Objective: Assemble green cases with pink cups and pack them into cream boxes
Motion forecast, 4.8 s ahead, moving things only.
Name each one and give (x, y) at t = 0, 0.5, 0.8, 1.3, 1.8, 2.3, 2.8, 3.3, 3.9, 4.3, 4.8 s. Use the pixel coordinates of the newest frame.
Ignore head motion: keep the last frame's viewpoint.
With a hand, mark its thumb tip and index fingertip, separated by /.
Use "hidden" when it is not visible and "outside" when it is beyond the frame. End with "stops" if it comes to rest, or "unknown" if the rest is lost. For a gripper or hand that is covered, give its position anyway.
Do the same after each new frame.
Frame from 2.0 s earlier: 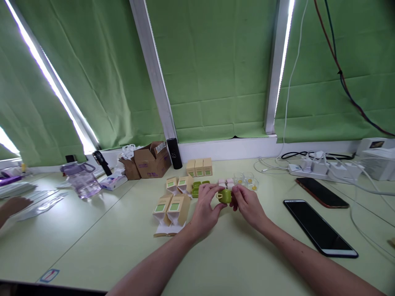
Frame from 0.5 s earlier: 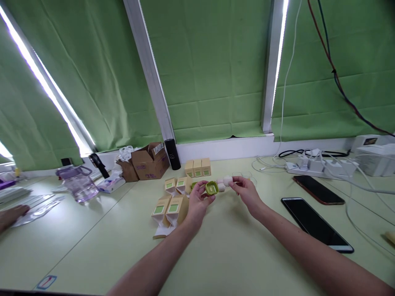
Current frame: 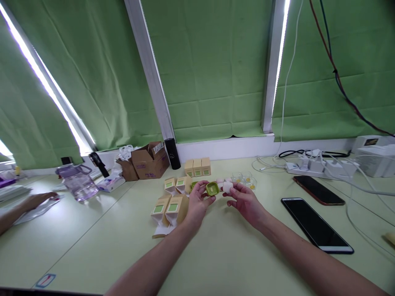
green case with loop: (212, 189) (213, 190) (213, 190) (215, 192) (218, 194) (220, 195) (218, 192) (220, 196) (219, 195) stops
pale pink cup: (227, 187) (230, 190) (230, 191) (225, 191) (224, 193) (224, 194) (221, 190) (223, 195) stops
left hand: (217, 198)/(208, 185) (218, 199)/(209, 185) (217, 199)/(210, 186) (218, 200)/(214, 186) (220, 204)/(218, 187) (222, 204)/(219, 189) (219, 192)/(221, 188) (219, 194)/(224, 193) (220, 194)/(222, 185) (219, 193)/(219, 186) (223, 197)/(221, 185)
right hand: (231, 188)/(228, 185) (229, 194)/(229, 186) (226, 191)/(226, 188) (225, 191)/(225, 188) (224, 192)/(223, 192) (224, 193)/(222, 194) (225, 192)/(223, 195) (224, 200)/(220, 189) stops

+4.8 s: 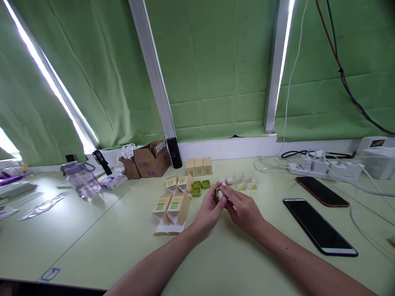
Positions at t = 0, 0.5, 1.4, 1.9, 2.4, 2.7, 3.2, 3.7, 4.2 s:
green case with loop: (218, 193) (218, 194) (221, 194) (223, 189) (224, 194) (222, 193) (215, 185) (212, 183) (210, 182)
pale pink cup: (222, 195) (221, 195) (221, 192) (226, 185) (223, 184) (222, 183) (219, 182) (217, 184) (215, 184)
clear cover with yellow mark: (253, 185) (253, 185) (253, 185) (253, 185) (253, 185) (253, 185) (253, 184) (254, 186) (239, 181)
left hand: (225, 196)/(223, 184) (225, 195)/(224, 187) (224, 193)/(222, 182) (215, 194)/(215, 181) (219, 199)/(225, 184) (220, 198)/(222, 183) (217, 187)/(217, 189) (214, 184)/(216, 190) (212, 183)/(213, 191)
right hand: (227, 199)/(219, 188) (225, 200)/(218, 191) (227, 198)/(223, 185) (229, 189)/(228, 184) (230, 187)/(226, 192) (231, 188)/(227, 192) (252, 183)/(249, 178) (258, 187)/(255, 186) (241, 181)/(244, 178)

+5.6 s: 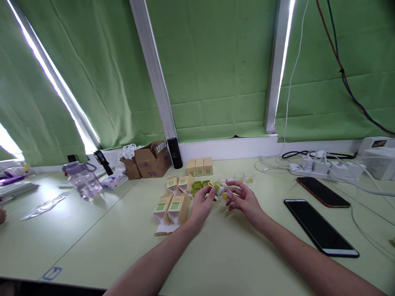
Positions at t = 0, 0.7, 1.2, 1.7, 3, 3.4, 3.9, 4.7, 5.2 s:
green case with loop: (215, 187) (219, 190) (220, 191) (221, 192) (227, 187) (230, 186) (225, 191) (221, 192) (223, 199)
clear cover with yellow mark: (226, 195) (226, 197) (226, 196) (225, 197) (229, 189) (231, 187) (228, 193) (223, 196) (223, 204)
left hand: (217, 187)/(218, 194) (221, 190)/(221, 192) (221, 191)/(221, 192) (223, 193)/(223, 190) (221, 194)/(220, 184) (222, 194)/(221, 186) (225, 198)/(219, 183) (221, 200)/(219, 186) (223, 208)/(222, 194)
right hand: (227, 194)/(229, 185) (227, 194)/(229, 186) (227, 195)/(229, 186) (224, 199)/(226, 188) (236, 187)/(232, 183) (237, 185)/(232, 182) (231, 192)/(233, 180) (233, 194)/(235, 180) (238, 192)/(237, 183)

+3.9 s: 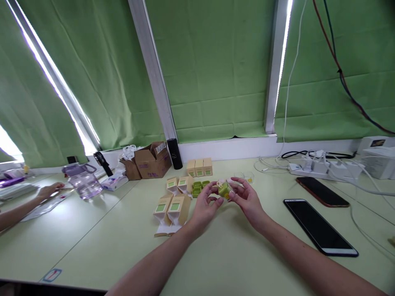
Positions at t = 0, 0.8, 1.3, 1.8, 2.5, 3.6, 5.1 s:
green case with loop: (223, 191) (220, 193) (222, 199) (223, 201) stops
clear cover with yellow mark: (227, 193) (222, 196) (222, 205) (223, 207) stops
cream box with green label: (178, 209) (178, 209) (178, 209) (178, 209) (178, 209) (178, 202) (225, 192)
left hand: (224, 198)/(218, 184) (221, 201)/(218, 186) (222, 208)/(222, 194) (224, 209)/(224, 196) (209, 193)/(206, 186) (186, 210)/(183, 198) (211, 195)/(216, 180)

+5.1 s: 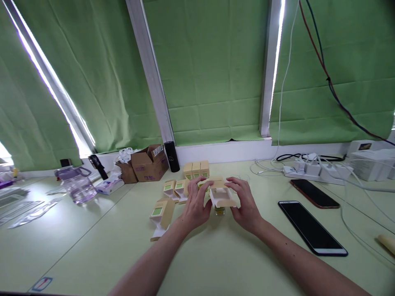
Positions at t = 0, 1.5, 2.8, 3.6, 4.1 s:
cream box with green label: (220, 195) (213, 188) (218, 191) stops
left hand: (208, 198)/(213, 183) (207, 188)/(202, 177) (217, 199)/(213, 185) stops

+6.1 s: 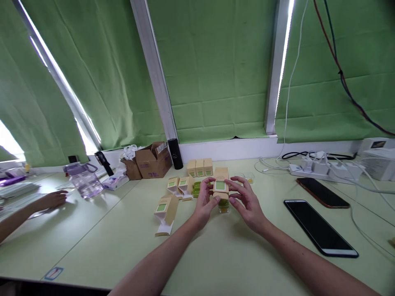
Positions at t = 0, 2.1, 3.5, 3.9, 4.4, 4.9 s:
green case with loop: (223, 204) (223, 204) (223, 201) (233, 194) stops
clear cover with yellow mark: (224, 210) (224, 210) (223, 208) (233, 200) stops
cream box with green label: (221, 187) (221, 184) (205, 180) (217, 194) (221, 199) (222, 199)
left hand: (220, 196)/(214, 181) (220, 193)/(215, 183) (209, 187)/(202, 178) (218, 202)/(215, 190) (216, 196)/(212, 188) (214, 189)/(217, 187)
right hand: (231, 196)/(226, 182) (230, 194)/(226, 183) (226, 206)/(221, 191) (236, 200)/(233, 192) stops

